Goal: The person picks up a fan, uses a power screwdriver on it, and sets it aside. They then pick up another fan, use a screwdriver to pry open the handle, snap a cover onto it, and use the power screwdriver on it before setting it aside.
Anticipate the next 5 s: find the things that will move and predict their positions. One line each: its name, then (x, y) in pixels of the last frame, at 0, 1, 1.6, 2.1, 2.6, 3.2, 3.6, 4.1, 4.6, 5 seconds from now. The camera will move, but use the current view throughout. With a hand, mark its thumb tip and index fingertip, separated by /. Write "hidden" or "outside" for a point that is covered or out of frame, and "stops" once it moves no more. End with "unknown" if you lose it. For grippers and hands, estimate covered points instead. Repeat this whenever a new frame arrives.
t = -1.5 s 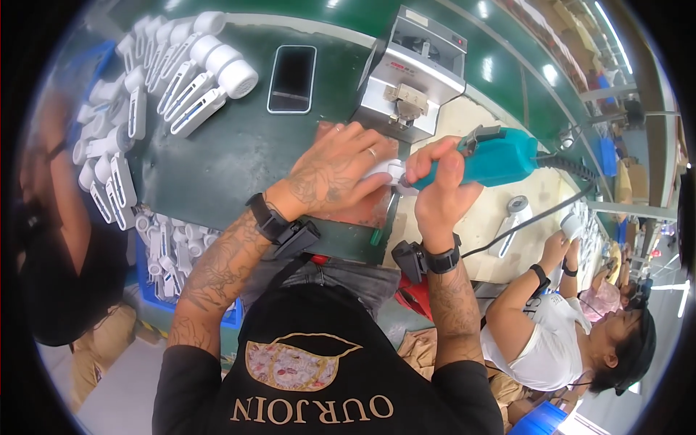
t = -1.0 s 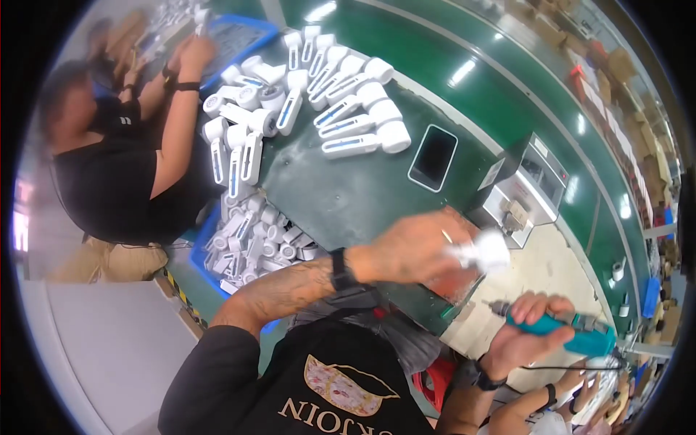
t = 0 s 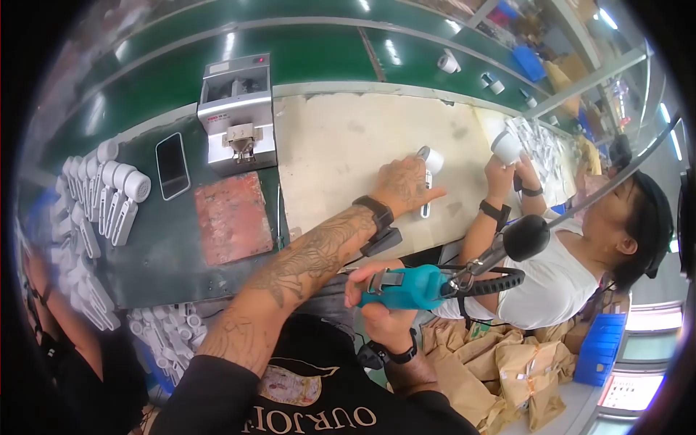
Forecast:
teal power screwdriver: (405, 289) (266, 177) (262, 177) (322, 191) (283, 164) stops
white handheld fan: hidden (277, 222) (277, 220) (247, 241) (256, 247) (252, 254) (254, 254) (262, 251) (224, 252) (219, 249)
white fan handle cover: hidden hidden hidden (256, 267) (271, 269) (295, 268) (292, 269) (277, 272) (239, 270) (233, 268)
left hand: (439, 190)/(420, 173) (274, 228)/(263, 207) (274, 228)/(266, 206) (245, 250)/(253, 235) (241, 254)/(265, 242) (259, 267)/(266, 250) (254, 266)/(269, 247) (240, 264)/(274, 245) (219, 255)/(241, 237) (207, 255)/(228, 233)
right hand: (368, 314)/(359, 271) (295, 179)/(283, 157) (283, 177)/(277, 157) (330, 197)/(346, 172) (266, 281)/(265, 237) (286, 282)/(301, 236) (286, 286)/(296, 239) (273, 282)/(271, 242) (259, 298)/(273, 263) (247, 294)/(257, 290)

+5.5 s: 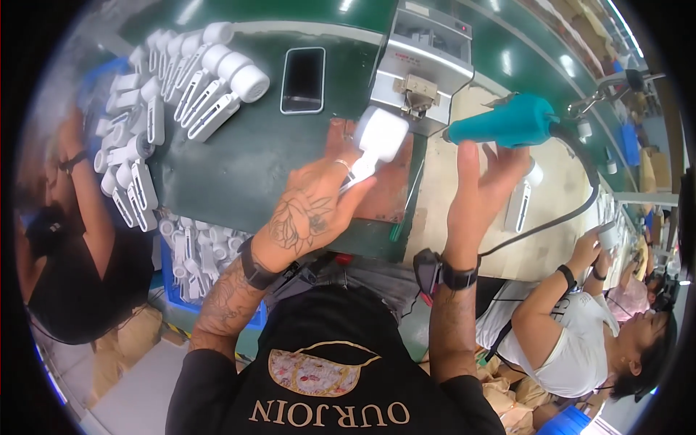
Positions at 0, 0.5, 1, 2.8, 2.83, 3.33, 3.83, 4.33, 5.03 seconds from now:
teal power screwdriver: (502, 123) (539, 188) (494, 50) (480, 60) (476, 57) (495, 136) (488, 161) (523, 255) (503, 298)
white handheld fan: (364, 158) (409, 169) (400, 165) (400, 168) (399, 167) (395, 163) (400, 174) (232, 102) (543, 190)
left hand: (368, 183)/(361, 159) (398, 179)/(405, 155) (400, 180)/(408, 147) (399, 181)/(406, 144) (399, 181)/(406, 145) (396, 174)/(405, 144) (402, 187)/(409, 151) (243, 124)/(237, 107) (514, 200)/(507, 181)
right hand: (473, 143)/(512, 124) (527, 179)/(519, 153) (471, 39)/(451, 43) (454, 48)/(439, 57) (452, 47)/(437, 57) (476, 126)/(451, 119) (458, 157)/(448, 156) (521, 246)/(488, 206) (460, 306)/(458, 251)

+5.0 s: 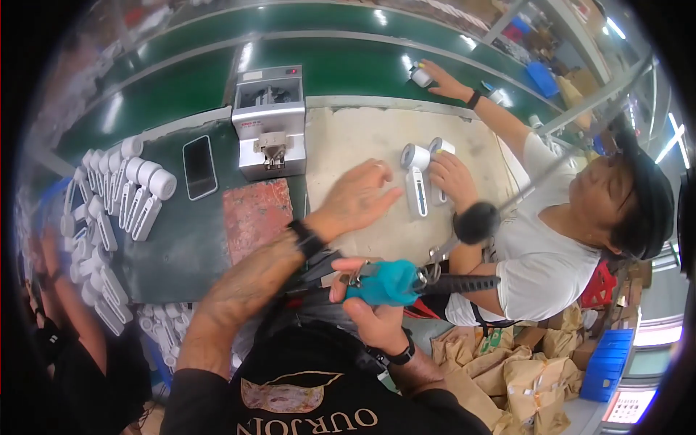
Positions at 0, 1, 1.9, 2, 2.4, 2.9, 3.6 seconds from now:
teal power screwdriver: (383, 284) (331, 123) (308, 131) (307, 135) (315, 149) (295, 101) (319, 155)
white handheld fan: (101, 307) (318, 211) (315, 207) (312, 208) (312, 215) (311, 206) (312, 206)
left hand: (398, 193)/(386, 180) (282, 222)/(280, 197) (283, 219)/(278, 186) (282, 218)/(277, 185) (293, 224)/(289, 193) (284, 220)/(284, 191) (279, 217)/(279, 188)
right hand: (346, 305)/(341, 260) (305, 126)/(295, 116) (279, 135)/(281, 140) (279, 139)/(281, 146) (290, 150)/(292, 161) (273, 100)/(270, 109) (287, 161)/(288, 163)

